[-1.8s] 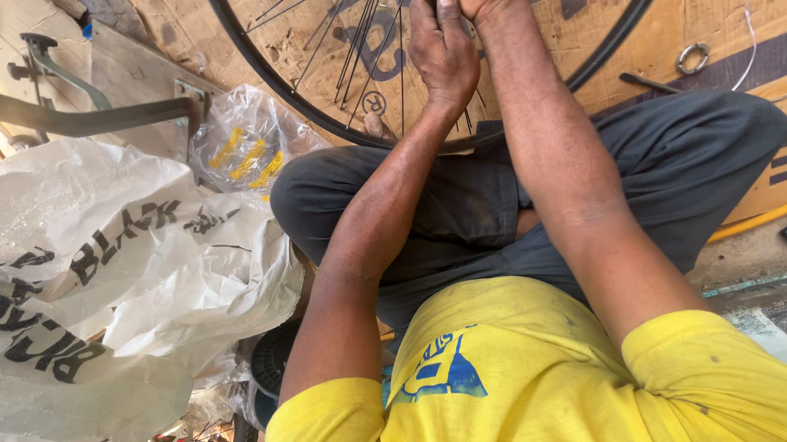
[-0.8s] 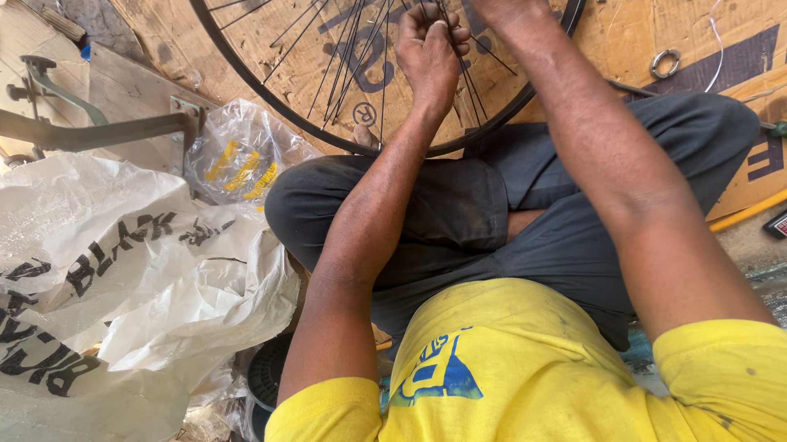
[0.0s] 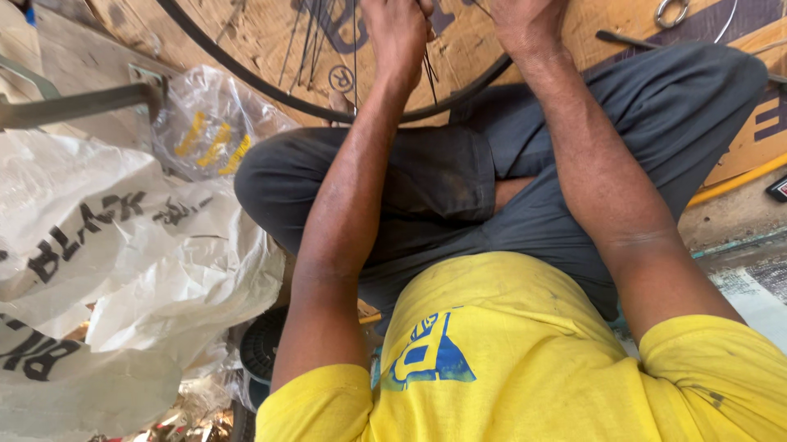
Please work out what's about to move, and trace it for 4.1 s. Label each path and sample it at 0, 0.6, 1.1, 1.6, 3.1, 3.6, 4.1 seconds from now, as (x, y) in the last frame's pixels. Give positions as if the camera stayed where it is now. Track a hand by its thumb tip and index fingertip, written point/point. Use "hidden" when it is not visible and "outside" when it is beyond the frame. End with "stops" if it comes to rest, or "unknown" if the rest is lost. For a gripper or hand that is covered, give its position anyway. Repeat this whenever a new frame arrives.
black spoked bicycle wheel: (357, 25) (364, 60) (365, 35) outside outside outside outside
left hand: outside/(419, 4) (424, 55)/(422, 55) (419, 87)/(419, 67) outside outside outside outside

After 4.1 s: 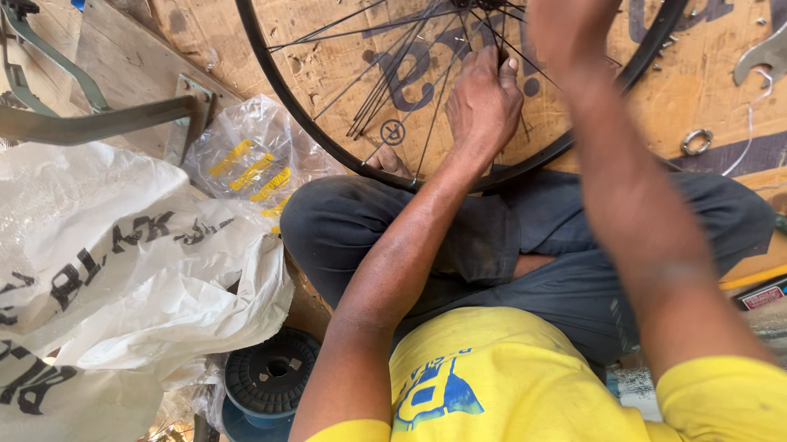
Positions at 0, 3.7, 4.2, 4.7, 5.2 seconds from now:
black spoked bicycle wheel: (467, 18) (482, 1) (421, 98) (416, 108) (412, 114)
left hand: (506, 65)/(499, 64) outside (465, 115)/(447, 96) (491, 153)/(479, 149) (520, 126)/(520, 130)
right hand: (520, 7)/outside (488, 78)/(482, 73) unknown

